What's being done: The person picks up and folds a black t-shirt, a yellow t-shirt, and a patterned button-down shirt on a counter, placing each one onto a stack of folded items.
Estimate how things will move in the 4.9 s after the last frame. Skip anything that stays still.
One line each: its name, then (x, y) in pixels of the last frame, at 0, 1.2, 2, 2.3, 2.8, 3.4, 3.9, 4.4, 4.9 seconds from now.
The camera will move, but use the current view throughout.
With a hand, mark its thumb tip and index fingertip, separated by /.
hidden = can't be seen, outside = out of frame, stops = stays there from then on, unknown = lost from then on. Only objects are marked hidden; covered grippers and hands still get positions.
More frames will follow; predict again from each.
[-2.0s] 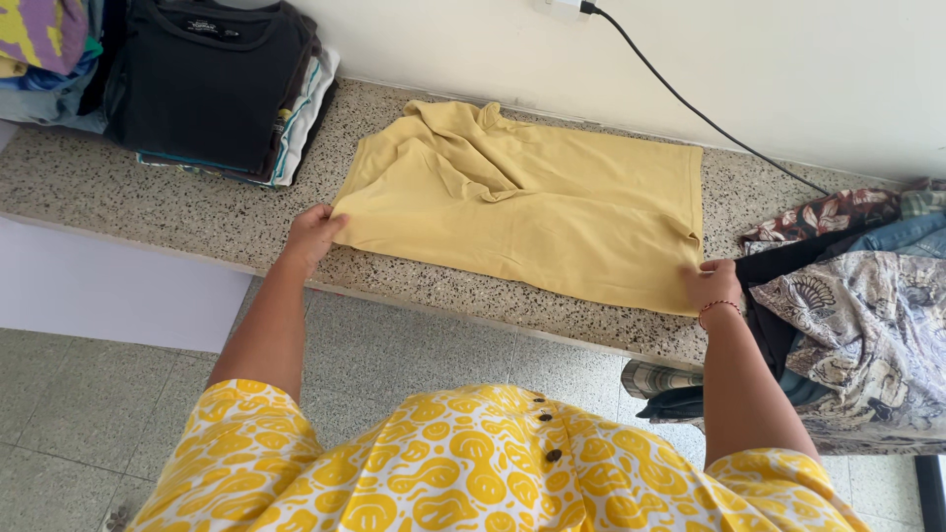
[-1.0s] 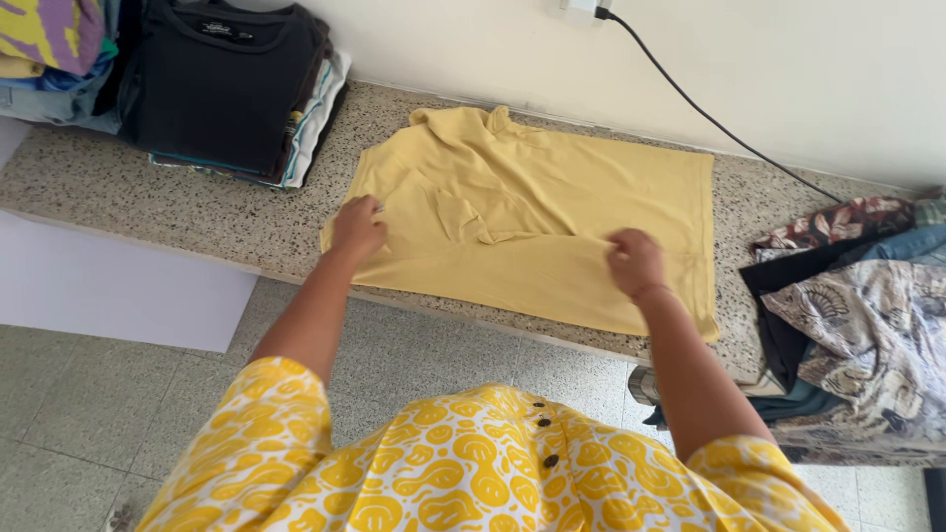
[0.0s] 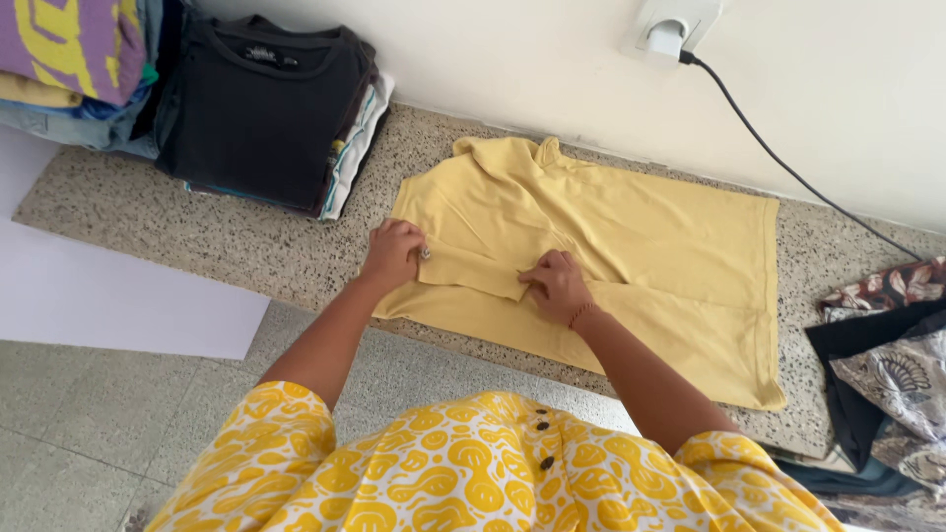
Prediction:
yellow t-shirt: (599, 266) (567, 282) (576, 270) (566, 293) (572, 296) (597, 283) (607, 291) (607, 297) (560, 290)
left hand: (417, 248)/(423, 251) (465, 165)/(445, 175) (452, 123)/(451, 114) (438, 207)/(440, 190) (431, 243)/(430, 242) (427, 217)/(421, 217) (435, 189)/(414, 177) (493, 263)/(493, 243) (487, 264)/(489, 233)
right hand: (534, 286)/(523, 281) (713, 249)/(719, 224) (735, 242)/(743, 233) (719, 294)/(720, 278) (674, 309)/(700, 301) (528, 265)/(548, 238) (528, 276)/(545, 273) (522, 299)/(531, 261) (682, 323)/(708, 301)

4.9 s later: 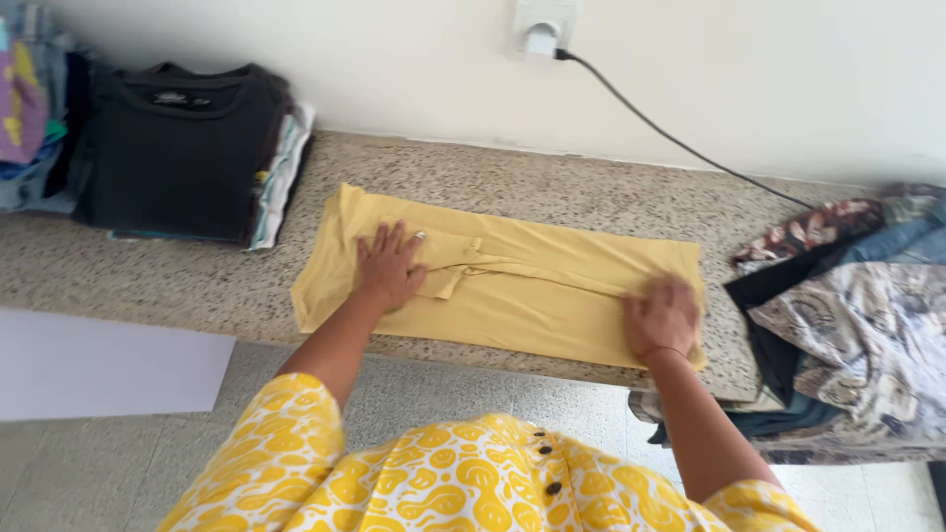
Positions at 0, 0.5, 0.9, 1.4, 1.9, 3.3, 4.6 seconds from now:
yellow t-shirt: (503, 284) (488, 285) (497, 282) (464, 285) (444, 281) (433, 288) (525, 283)
left hand: (430, 269)/(428, 239) (625, 355)/(629, 306) (649, 343)/(631, 299) (517, 261)/(540, 263) (507, 285)/(499, 240) (369, 303)/(358, 261) (455, 259)/(449, 254)
right hand: (619, 297)/(640, 273) (661, 305)/(681, 295) (675, 296)/(685, 269) (541, 307)/(545, 249) (563, 312)/(575, 305) (460, 294)/(466, 269) (553, 315)/(562, 297)

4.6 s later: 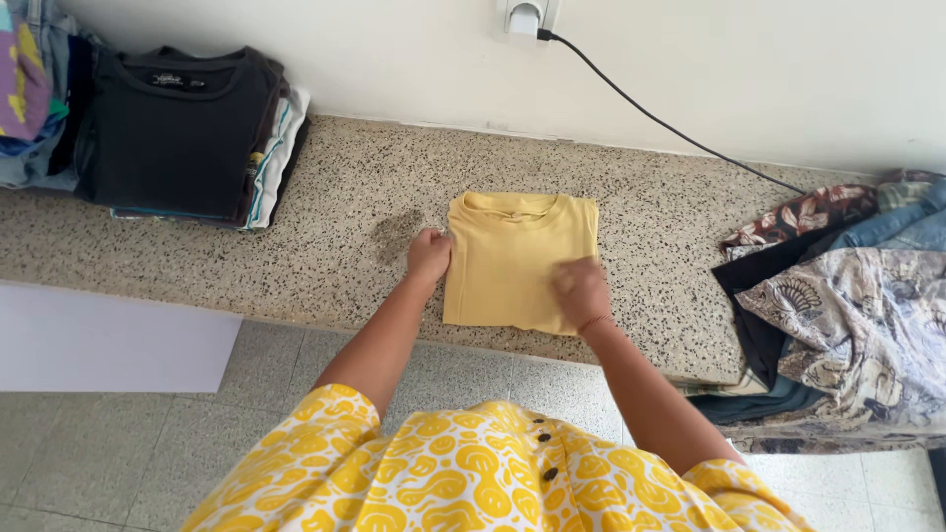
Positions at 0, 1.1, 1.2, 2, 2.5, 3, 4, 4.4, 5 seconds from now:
yellow t-shirt: (520, 263) (520, 260) (520, 265) (533, 266) (512, 234) (357, 203) (217, 131) (201, 123) (201, 123)
left hand: (451, 239)/(446, 234) (465, 187)/(452, 186) (458, 199)/(429, 200) (485, 256)/(462, 232) (454, 225)/(430, 196) (278, 189)/(262, 155) (119, 176)/(114, 180) (196, 196)/(205, 188) (386, 209)/(388, 187)
right hand: (547, 294)/(557, 277) (591, 219)/(596, 220) (588, 228)/(606, 226) (586, 245)/(587, 232) (574, 216)/(573, 202) (403, 180)/(412, 164) (259, 193)/(273, 186) (335, 195)/(345, 198) (544, 201)/(538, 180)

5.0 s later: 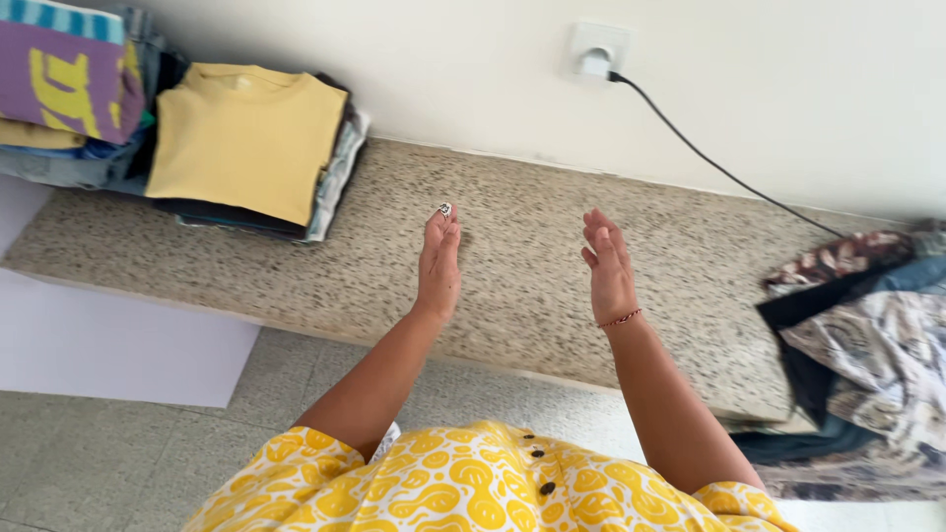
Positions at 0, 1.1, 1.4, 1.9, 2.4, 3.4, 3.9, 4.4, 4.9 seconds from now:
patterned button-down shirt: (879, 377) (879, 377) (879, 377) (879, 377) (872, 387) outside (731, 328) (597, 324) (570, 329)
left hand: (453, 230)/(452, 210) (600, 255)/(591, 229) (750, 285)/(732, 262) (890, 321)/(866, 308) (843, 313)/(830, 289) (867, 328)/(834, 284) (525, 258)/(499, 222) (493, 282)/(461, 279) (485, 268)/(458, 234)
right hand: (604, 231)/(595, 212) (790, 274)/(768, 245) (938, 307)/(904, 280) outside outside outside (639, 198)/(618, 177) (633, 317)/(638, 293) (721, 359)/(721, 347)

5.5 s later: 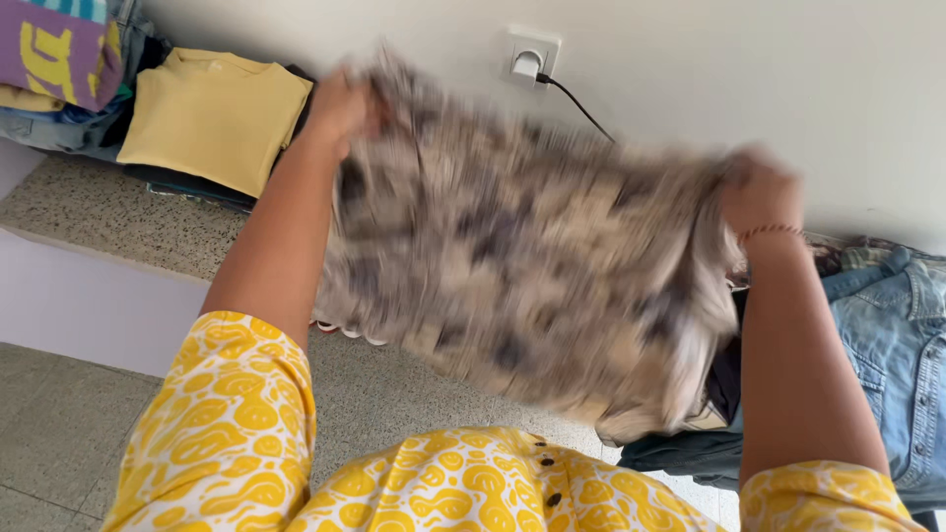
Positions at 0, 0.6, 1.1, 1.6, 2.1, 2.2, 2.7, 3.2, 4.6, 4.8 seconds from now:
patterned button-down shirt: (525, 251) (516, 241) (520, 265) (509, 266) (506, 258) (503, 253) (504, 263) (511, 277) (524, 278) (519, 271)
left hand: (381, 95)/(382, 102) (340, 259)/(338, 238) (361, 328)/(371, 316) (347, 283)/(345, 281) (334, 251)/(331, 257) (324, 240)/(327, 240) (327, 272)/(282, 265) (344, 272)/(320, 240) (363, 250)/(370, 252) (413, 276)/(412, 258)
right hand: (726, 194)/(724, 190) (624, 340)/(614, 336) (636, 368)/(639, 357) (669, 366)/(672, 369) (678, 335)/(699, 330) (695, 313)/(713, 301) (662, 338)/(716, 332) (661, 332)/(688, 314) (447, 303)/(441, 292) (418, 310)/(414, 273)

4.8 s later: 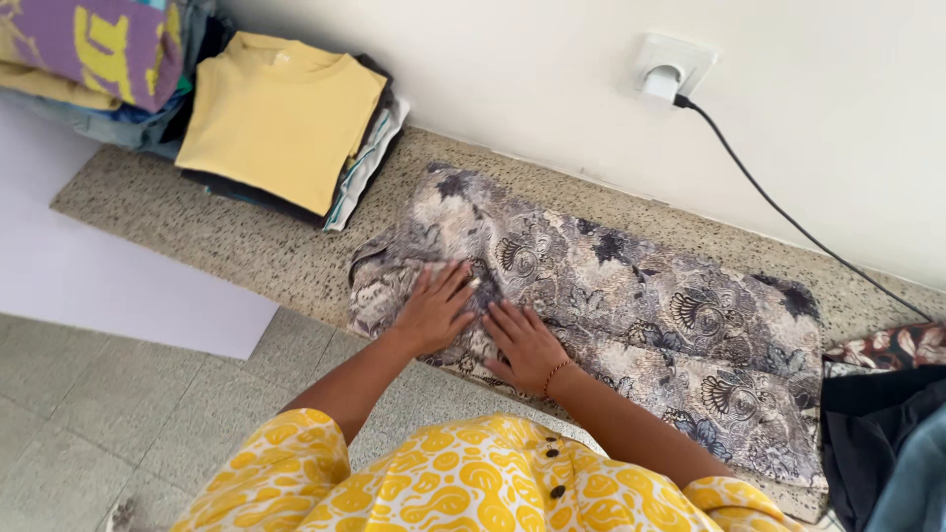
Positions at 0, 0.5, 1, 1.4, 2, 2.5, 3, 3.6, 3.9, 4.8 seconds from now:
patterned button-down shirt: (599, 318) (584, 325) (580, 330) (575, 312) (587, 338) (584, 340) (585, 334) (611, 345) (605, 348) (575, 322)
left hand: (476, 310)/(477, 286) (444, 176)/(414, 171) (454, 177)/(456, 186) (464, 184)/(446, 170) (453, 261)/(440, 225) (435, 247)/(439, 236) (438, 222)/(445, 210) (434, 301)/(438, 275) (480, 303)/(465, 281) (540, 291)/(519, 272)
right hand: (482, 355)/(481, 311) (707, 301)/(712, 256) (705, 307)/(716, 300) (721, 325)/(732, 310) (729, 320)/(728, 294) (697, 324)/(706, 308) (760, 331)/(761, 326) (549, 347)/(546, 315) (501, 372)/(506, 323) (759, 391)/(837, 404)

